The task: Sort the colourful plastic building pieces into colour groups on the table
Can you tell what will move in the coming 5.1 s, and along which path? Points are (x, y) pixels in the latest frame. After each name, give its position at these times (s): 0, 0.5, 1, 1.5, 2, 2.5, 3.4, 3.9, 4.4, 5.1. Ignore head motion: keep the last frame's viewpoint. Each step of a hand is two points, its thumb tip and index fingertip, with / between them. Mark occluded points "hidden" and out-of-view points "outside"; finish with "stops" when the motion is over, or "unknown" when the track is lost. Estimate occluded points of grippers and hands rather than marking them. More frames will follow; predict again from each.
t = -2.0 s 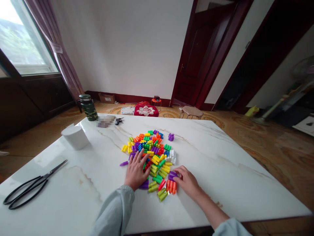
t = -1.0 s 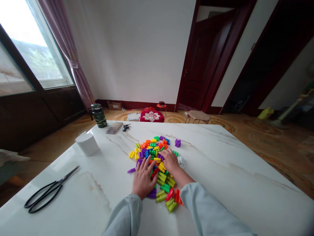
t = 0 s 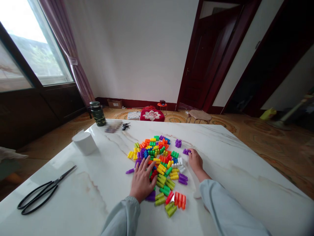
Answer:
purple building piece: (186, 151) (181, 147) stops
purple building piece: (139, 155) (139, 155) (139, 155) (139, 155) (140, 155) (138, 160) (150, 182) (155, 199) (148, 176) (141, 154)
blue building piece: (144, 153) (144, 153) (144, 153) (144, 153) (144, 154) (144, 161) (156, 174) (161, 198) (169, 164) (152, 168)
left hand: (154, 176)/(156, 162) (154, 176)/(156, 162) (154, 176)/(156, 162) (155, 174)/(157, 165) (140, 160)/(139, 155) (142, 165)/(140, 157) (156, 185)/(154, 177) (161, 210)/(159, 212) unknown
right hand: (190, 153)/(187, 150) (184, 150)/(182, 146) (186, 151)/(186, 149) (190, 177)/(192, 171) (189, 176)/(190, 171) (189, 175)/(189, 172) (188, 180)/(187, 173) (162, 193)/(164, 199) (169, 168)/(169, 166) (180, 192)/(177, 186)

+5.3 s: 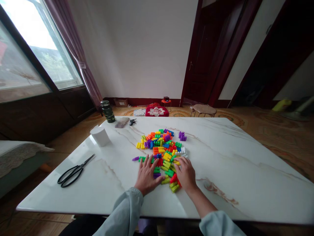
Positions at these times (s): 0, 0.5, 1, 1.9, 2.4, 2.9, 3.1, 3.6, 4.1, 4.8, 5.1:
yellow building piece: (167, 157) (164, 155) (197, 152) (187, 143) (185, 142) stops
yellow building piece: (143, 144) (143, 144) (143, 144) (143, 144) (143, 144) (142, 145) (142, 145) (142, 146) (168, 159) (167, 180) (167, 171)
yellow building piece: hidden hidden hidden hidden hidden hidden hidden hidden (164, 153) (164, 167) (147, 160)
left hand: (163, 177)/(159, 159) (162, 176)/(159, 160) (162, 175)/(159, 159) (162, 175)/(159, 159) (162, 175)/(159, 159) (161, 175)/(159, 159) (159, 173)/(160, 158) (161, 174)/(159, 159) (159, 171)/(158, 159) (165, 170)/(164, 170) (149, 163)/(148, 163)
right hand: (176, 164)/(174, 160) (165, 156)/(165, 152) (196, 155)/(193, 150) (188, 144)/(190, 138) (186, 142)/(185, 137) (143, 150)/(138, 144) (142, 151)/(139, 145) (144, 147)/(142, 147) (171, 161)/(172, 158) (170, 177)/(169, 178) (169, 168)/(169, 170)

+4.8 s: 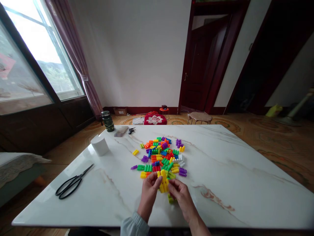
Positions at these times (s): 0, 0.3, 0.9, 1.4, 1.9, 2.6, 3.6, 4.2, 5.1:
yellow building piece: (164, 186) (164, 178) (168, 177) (189, 151) (184, 149) stops
yellow building piece: (162, 175) (145, 168) (161, 158) (161, 158) (161, 158) (161, 158) hidden hidden hidden
orange building piece: (181, 189) (181, 189) (181, 189) (181, 189) (181, 189) (181, 189) (181, 189) (168, 179) (180, 164)
left hand: (162, 176)/(162, 177) (147, 170)/(147, 170) (165, 184)/(166, 178) (158, 183)/(156, 167) (159, 183)/(156, 167) (159, 183)/(156, 167) (160, 186)/(157, 171) (163, 192)/(159, 171) unknown
right hand: (167, 184)/(166, 185) (166, 175)/(167, 177) (166, 179)/(169, 173) (186, 152)/(189, 151) (182, 151)/(185, 150) (185, 154)/(187, 153) (178, 174)/(178, 165) (167, 185)/(166, 175) (183, 164)/(182, 163)

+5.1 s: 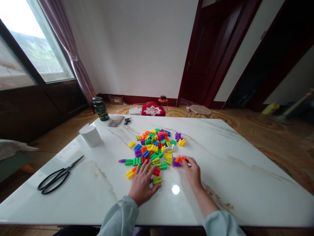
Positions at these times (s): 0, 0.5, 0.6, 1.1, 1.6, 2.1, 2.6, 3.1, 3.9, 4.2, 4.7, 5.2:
orange building piece: (180, 159) (183, 146) stops
orange building piece: hidden hidden hidden (167, 133) (173, 134) (179, 134) (190, 154) (185, 149) (183, 148) stops
right hand: (183, 160)/(181, 158) (186, 147)/(185, 147) (185, 147)/(185, 146) (185, 146)/(184, 144) (168, 134)/(166, 133) (182, 136)/(181, 134) (191, 156)/(193, 150) (184, 151)/(187, 146) (179, 147)/(185, 145) (180, 147)/(185, 146) (183, 151)/(188, 147) (172, 157)/(172, 154)

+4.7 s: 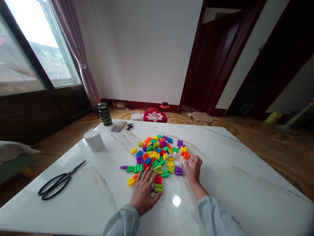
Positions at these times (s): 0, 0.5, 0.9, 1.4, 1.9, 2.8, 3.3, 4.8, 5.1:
white building piece: (172, 159) (172, 159) (172, 159) (172, 159) (168, 157) (172, 163) (165, 166) hidden hidden
lime green building piece: hidden hidden hidden hidden hidden hidden hidden (151, 160) (159, 162)
lime green building piece: hidden hidden hidden hidden hidden hidden hidden (148, 161) (153, 165)
left hand: (158, 191)/(158, 173) (158, 191)/(157, 172) (158, 191)/(157, 172) (158, 191)/(157, 172) (158, 191)/(157, 172) (162, 190)/(158, 170) (152, 144)/(154, 141) (150, 153)/(150, 156) (158, 159)/(157, 157)
right hand: (186, 159)/(191, 155) (174, 165)/(174, 162) (188, 159)/(189, 156) (189, 158)/(188, 154) (171, 158)/(168, 156) (173, 165)/(170, 164) (170, 168)/(166, 166) (164, 169)/(162, 157) (164, 164)/(163, 157)

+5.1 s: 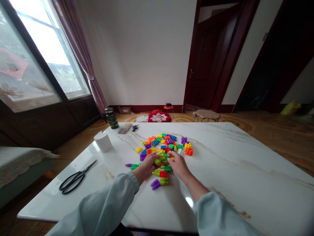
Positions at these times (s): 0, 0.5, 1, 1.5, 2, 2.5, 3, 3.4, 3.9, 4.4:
lime green building piece: (162, 158) (168, 160) (189, 156) stops
lime green building piece: (158, 161) (162, 159) (162, 152) (164, 156) (168, 156) (168, 158) (193, 157) (196, 156) (191, 155) (191, 152)
left hand: (161, 155)/(161, 153) (166, 165)/(167, 158) (165, 155)/(162, 151) (169, 159)/(165, 156) unknown
right hand: (168, 159)/(166, 153) (167, 164)/(166, 161) (192, 155)/(191, 153) (193, 155)/(193, 153) (170, 154)/(170, 157) (167, 159)/(168, 155) (193, 159)/(194, 157) (197, 158)/(197, 156) (191, 158)/(193, 155) (189, 153)/(190, 151)

